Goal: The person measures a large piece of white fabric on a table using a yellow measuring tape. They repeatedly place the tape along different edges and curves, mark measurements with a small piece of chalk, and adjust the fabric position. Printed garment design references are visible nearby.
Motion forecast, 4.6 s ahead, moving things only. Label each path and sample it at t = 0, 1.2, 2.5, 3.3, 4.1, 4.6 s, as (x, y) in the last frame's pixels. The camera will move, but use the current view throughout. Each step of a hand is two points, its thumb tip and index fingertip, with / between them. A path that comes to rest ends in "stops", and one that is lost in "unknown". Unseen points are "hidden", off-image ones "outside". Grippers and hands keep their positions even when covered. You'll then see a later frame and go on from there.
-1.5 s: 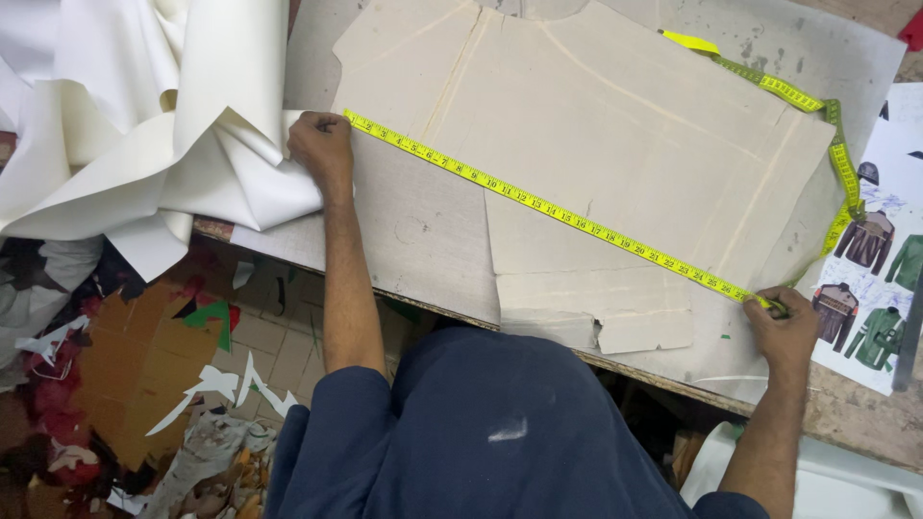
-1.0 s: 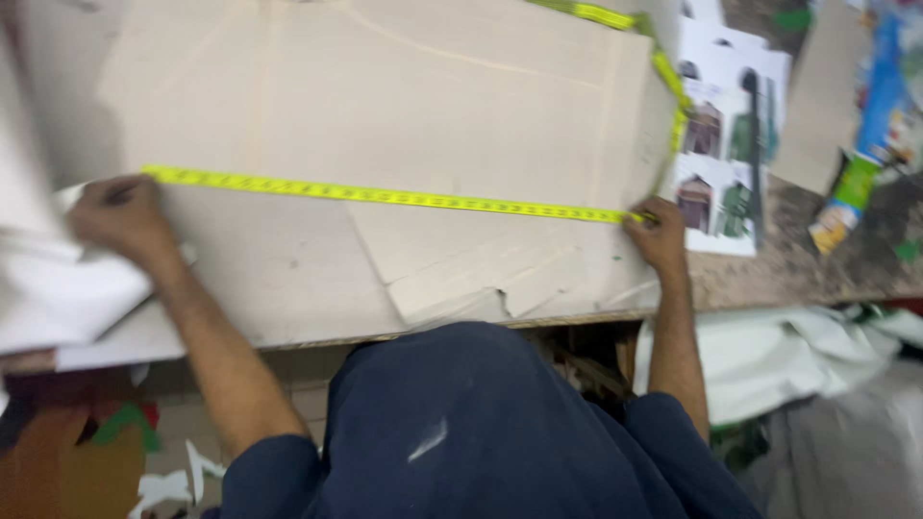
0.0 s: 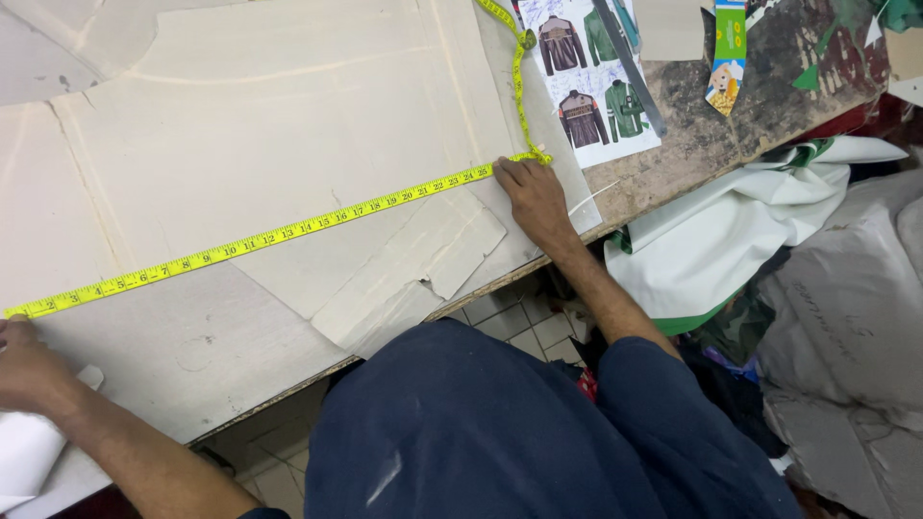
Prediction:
yellow measuring tape: (375, 206) (390, 198) (461, 174) (417, 188) (422, 181) (422, 181)
small piece of chalk: hidden hidden hidden (477, 171) (467, 148) (450, 94)
left hand: (21, 321)/(18, 321) (454, 205)/(460, 173) (469, 212)/(468, 175) (470, 210)/(464, 173) (469, 206)/(461, 169) (468, 203)/(461, 177)
right hand: (514, 185)/(498, 165) (516, 199)/(490, 165) (578, 153)/(567, 132) (481, 174)/(485, 160) (468, 154)/(470, 140) (449, 103)/(452, 92)

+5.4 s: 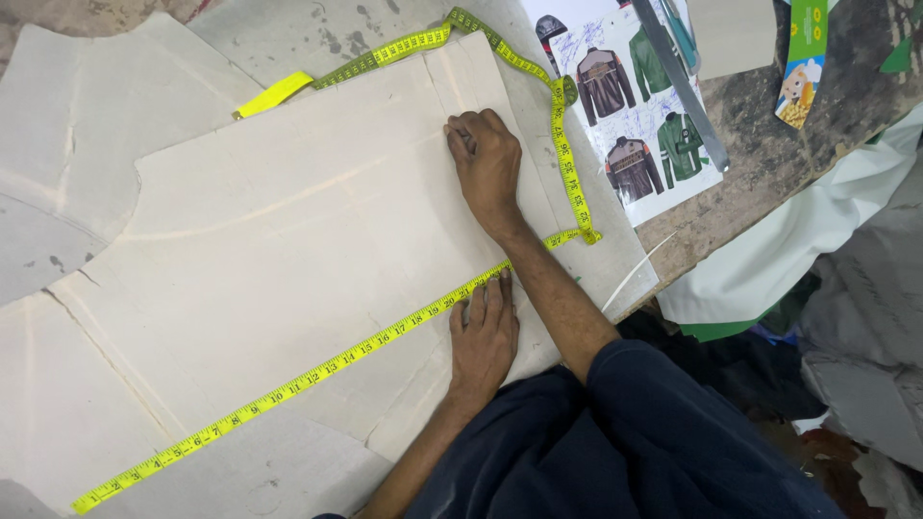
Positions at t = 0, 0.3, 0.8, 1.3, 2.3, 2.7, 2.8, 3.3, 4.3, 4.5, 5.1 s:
yellow measuring tape: (454, 297) (449, 299) (456, 299) (468, 289) (463, 293) (461, 294) (459, 296) (460, 303) (529, 326) (491, 350) (452, 344)
small piece of chalk: (448, 127) (433, 87) (480, 46) (517, 266) (476, 179) (459, 129) (453, 110) (433, 47) (423, 425) (404, 424) (350, 422)
left hand: (510, 311)/(504, 276) (510, 311)/(504, 274) (509, 312)/(503, 277) (511, 311)/(503, 278) (513, 312)/(505, 279) (514, 309)/(508, 275) (514, 309)/(508, 275) (518, 314)/(510, 279) (416, 446)/(397, 433) (332, 498)/(327, 485) (185, 229)/(168, 209)
right hand: (450, 134)/(455, 123) (433, 96)/(440, 89) (479, 58)/(481, 53) (521, 271)/(524, 260) (477, 186)/(482, 175) (461, 134)/(466, 126) (456, 117)/(461, 110) (440, 51)/(442, 36) (428, 435)/(418, 408) (442, 408)/(445, 396) (352, 436)/(344, 412)

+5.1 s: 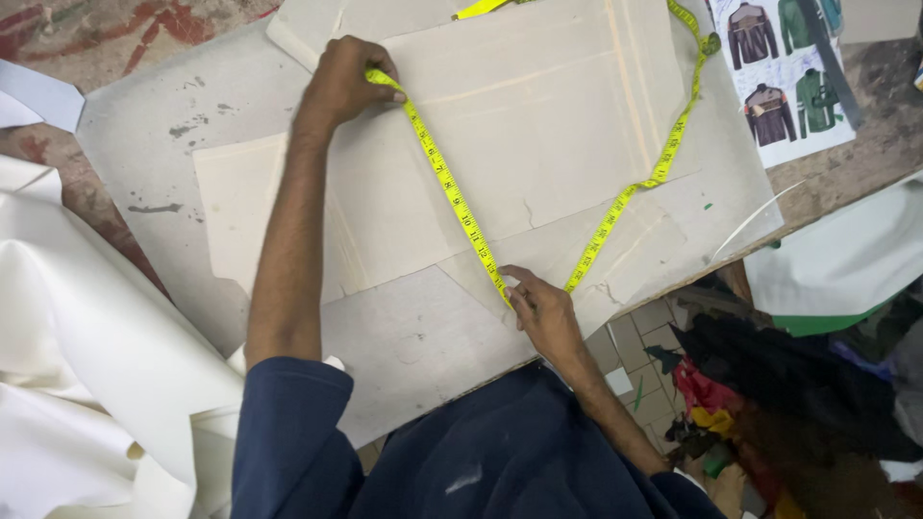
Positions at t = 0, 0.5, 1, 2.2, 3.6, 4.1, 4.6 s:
yellow measuring tape: (613, 213) (567, 203) (572, 198) (575, 190) (576, 193) (576, 185) (577, 182)
left hand: (397, 102)/(389, 83) (385, 73)/(379, 65) (381, 66)/(376, 62) (381, 73)/(373, 65) stops
right hand: (510, 293)/(504, 272) (467, 306)/(459, 278) (468, 305)/(459, 277) (466, 312)/(452, 285) (466, 314)/(455, 297) stops

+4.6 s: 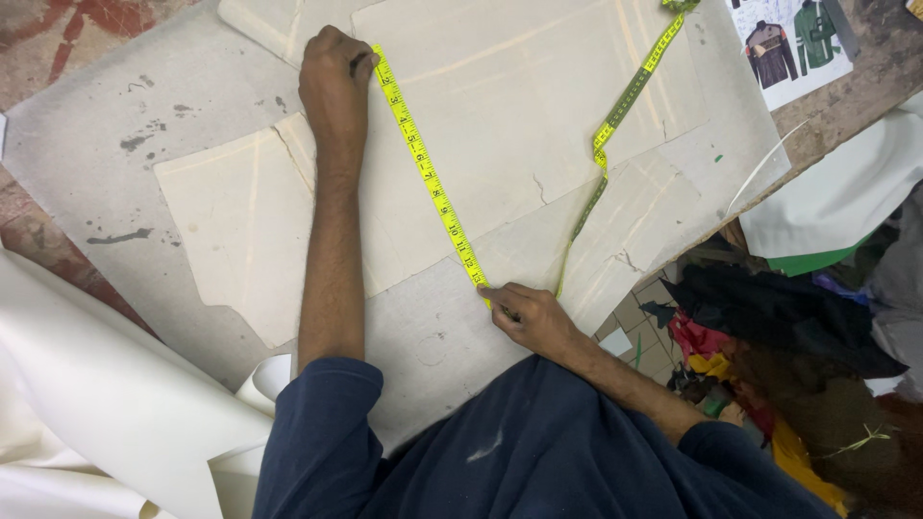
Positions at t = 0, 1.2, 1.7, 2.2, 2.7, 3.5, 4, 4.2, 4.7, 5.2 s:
yellow measuring tape: (600, 159) (565, 137) (567, 155) (588, 167) (602, 164) (597, 160) (624, 118) (601, 119) (684, 105) (684, 105)
long beige cardboard pattern piece: (430, 137) (430, 137) (430, 137) (430, 137) (430, 137) (430, 137) (430, 137) (430, 137) (436, 162) (454, 178)
small piece of chalk: hidden hidden hidden (389, 24) (374, 25) (429, 17) (555, 46) (598, 56) (693, 78) (666, 14)
left hand: (373, 58)/(366, 55) (432, 149)/(382, 55) (422, 159)/(377, 64) (430, 155)/(386, 54) (434, 158)/(386, 54) (435, 153)/(402, 67) (663, 200)/(696, 173) (715, 223)/(760, 171) (618, 196)/(582, 159) (732, 89)/(691, 47)
right hand: (492, 308)/(480, 290) (789, 91)/(798, 59) (784, 33)/(790, 22) (402, 25)/(394, 11) (386, 30)/(376, 16) (441, 28)/(433, 11) outside outside (696, 76)/(700, 68) (671, 18)/(671, 4)

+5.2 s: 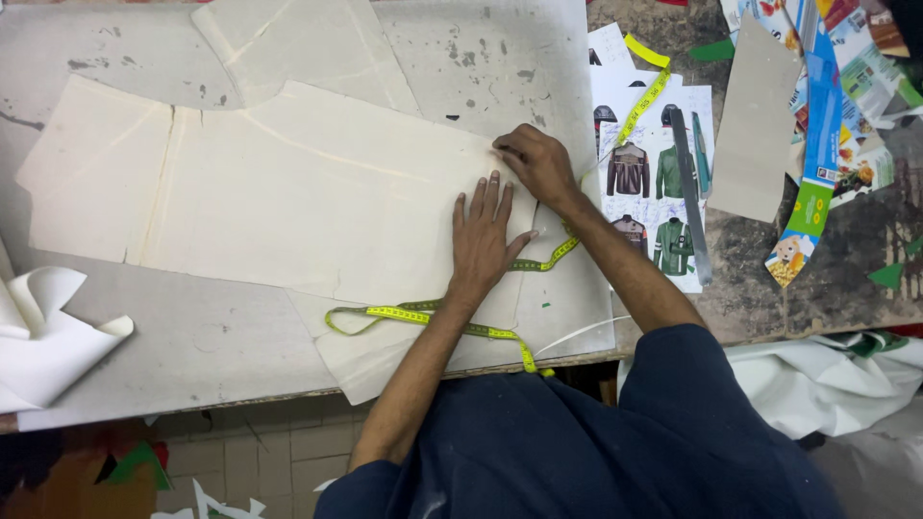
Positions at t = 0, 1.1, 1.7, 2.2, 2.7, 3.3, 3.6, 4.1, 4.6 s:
yellow measuring tape: (560, 252) (560, 252) (560, 252) (560, 252) (560, 252) (560, 252) (560, 252) (529, 257) (535, 237)
small piece of chalk: (496, 150) (489, 140) (443, 126) (403, 114) (359, 104) (300, 95) (269, 77) (515, 123) (488, 327)
left hand: (535, 233)/(507, 183) (537, 219)/(511, 169) (536, 217)/(509, 171) (536, 217)/(505, 173) (534, 218)/(505, 179) (529, 217)/(500, 181) (533, 221)/(502, 180) (394, 315)/(388, 287) (456, 305)/(455, 296)
right hand: (500, 154)/(501, 144) (495, 145)/(493, 137) (448, 131)/(445, 123) (406, 119)/(405, 111) (361, 107)/(361, 100) (304, 93)/(302, 89) (268, 74)/(266, 68) (510, 126)/(508, 118) (484, 333)/(463, 317)

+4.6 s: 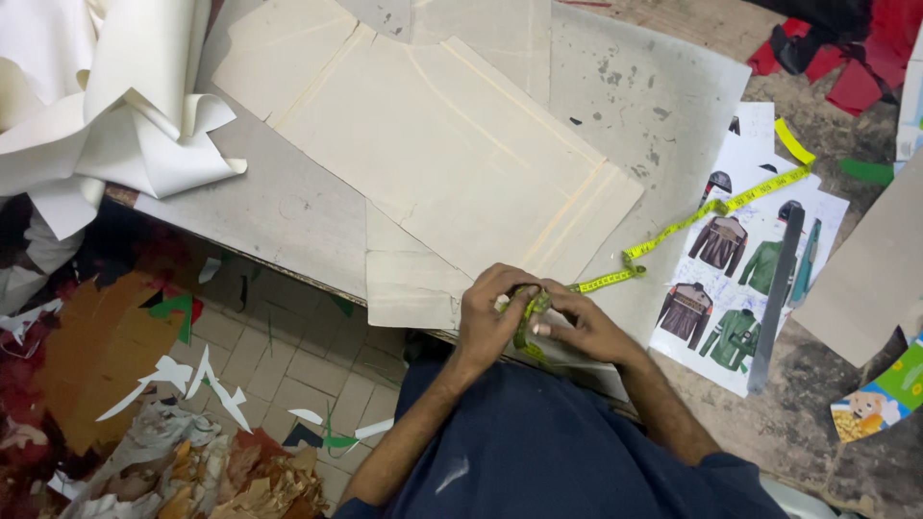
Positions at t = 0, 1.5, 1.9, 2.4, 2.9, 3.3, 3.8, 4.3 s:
yellow measuring tape: (627, 270) (601, 122) stops
long beige cardboard pattern piece: (425, 151) (432, 126) (431, 121) (551, 99) (602, 151) (621, 211) (621, 239) (621, 239)
small piece of chalk: (542, 329) (598, 253) (568, 252) (768, 69) (502, 275) (610, 320) (490, 288) (511, 266)
left hand: (529, 292)/(532, 283) (339, 166)/(332, 164) (335, 164)/(336, 158) (325, 160)/(334, 154) (432, 276)/(445, 301) (457, 306)/(475, 304) (502, 265)/(522, 240) (504, 262)/(520, 243)
right hand: (536, 332)/(524, 309) (591, 254)/(595, 250) (568, 255)/(572, 250) (759, 86)/(782, 51) (503, 275)/(506, 273) (603, 328)/(610, 319) (491, 290)/(501, 288) (509, 270)/(517, 268)

